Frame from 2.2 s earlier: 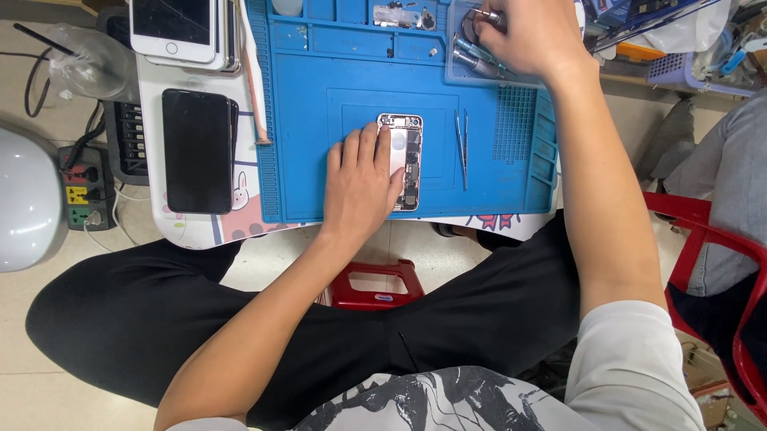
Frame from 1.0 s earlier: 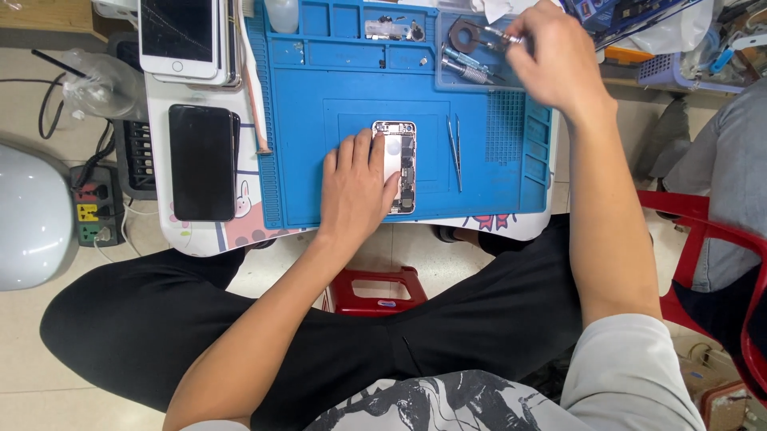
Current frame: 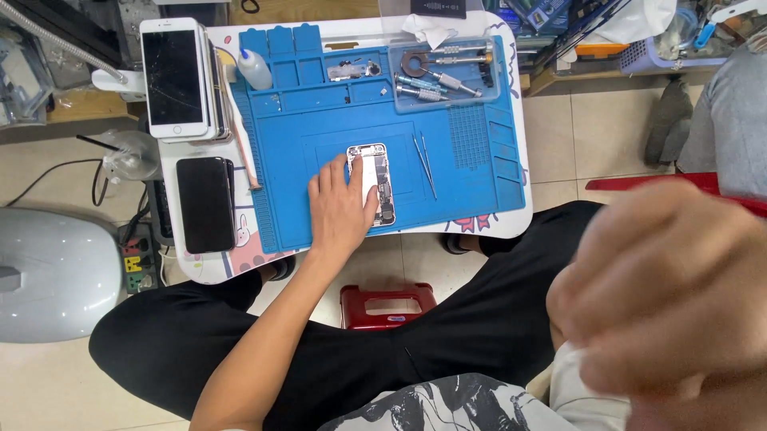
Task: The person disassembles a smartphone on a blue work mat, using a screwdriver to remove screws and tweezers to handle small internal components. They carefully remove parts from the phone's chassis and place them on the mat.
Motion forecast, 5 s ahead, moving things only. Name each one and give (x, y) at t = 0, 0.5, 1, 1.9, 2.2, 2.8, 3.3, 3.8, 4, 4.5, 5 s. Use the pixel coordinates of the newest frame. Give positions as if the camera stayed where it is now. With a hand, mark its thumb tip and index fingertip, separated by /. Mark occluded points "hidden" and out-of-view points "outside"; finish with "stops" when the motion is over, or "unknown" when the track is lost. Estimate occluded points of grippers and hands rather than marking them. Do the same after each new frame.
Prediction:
opened phone chassis: (372, 184) (372, 184) (372, 185) (368, 192) (357, 180) (356, 181) (354, 183) (349, 187) (347, 184) (361, 175) (364, 174)
left hand: (374, 186)/(358, 159) (374, 186)/(359, 161) (375, 186)/(362, 157) (370, 178)/(379, 167) (353, 169)/(354, 159) (373, 197)/(367, 170) (351, 211)/(341, 189) (365, 231)/(358, 206) (363, 218)/(352, 194) (376, 195)/(361, 166) (375, 191)/(362, 168)
right hand: (619, 408)/(622, 408) (609, 384)/(683, 421) (638, 343)/(711, 380) (658, 347)/(653, 374) (512, 146)/(512, 146) (514, 326)/(530, 295) (562, 271)/(590, 237) (501, 191)/(502, 206) (506, 178)/(512, 190) (425, 153)/(440, 154) (431, 159)/(435, 153)

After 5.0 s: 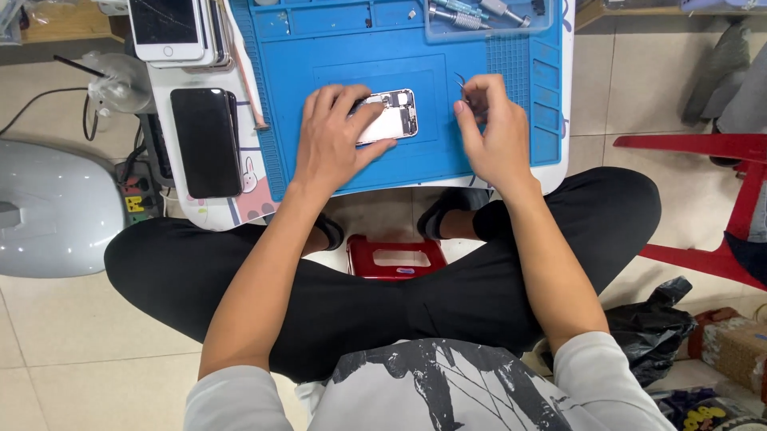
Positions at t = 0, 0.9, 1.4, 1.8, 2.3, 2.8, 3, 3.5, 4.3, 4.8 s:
metal tweezers: (467, 105) (412, 114) (409, 113) (407, 114) (405, 118) stops
left hand: (392, 138)/(379, 110) (396, 138)/(378, 108) (395, 138)/(376, 108) (368, 108)/(372, 94) (367, 110)/(375, 95) (368, 111)/(375, 95) (368, 110)/(375, 94) (373, 107)/(376, 94) stops
right hand: (461, 102)/(466, 95) (414, 109)/(407, 109) (413, 108)/(406, 110) (410, 110)/(406, 110) stops

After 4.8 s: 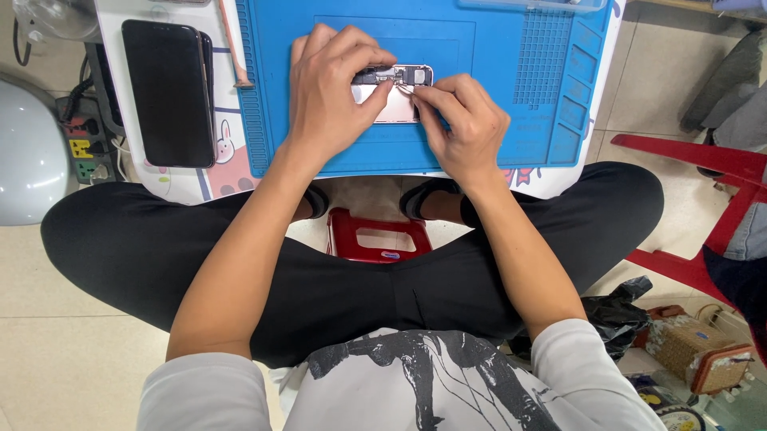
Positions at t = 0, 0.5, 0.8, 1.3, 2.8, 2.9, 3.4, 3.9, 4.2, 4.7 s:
metal tweezers: (416, 95) (416, 94) (416, 93) (416, 94) (423, 96) (423, 94) (440, 94) (448, 91) (436, 90) (426, 84)
right hand: (422, 87)/(420, 92) (420, 87)/(419, 89) (419, 86)/(420, 90) (420, 86)/(420, 88) (427, 91)/(426, 91) (426, 91)/(426, 91) (432, 88)/(432, 86) (424, 82)/(434, 62) (417, 79)/(425, 53) (416, 89)/(423, 69)

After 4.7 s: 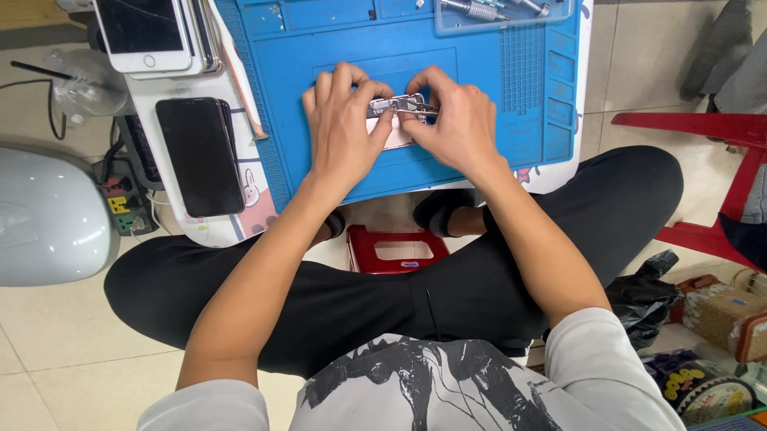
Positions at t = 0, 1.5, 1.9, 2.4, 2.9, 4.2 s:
left hand: (390, 110)/(387, 96) (374, 141)/(388, 114) (375, 141)/(390, 111) (375, 143)/(390, 113) (372, 137)/(388, 120) (379, 139)/(390, 123)

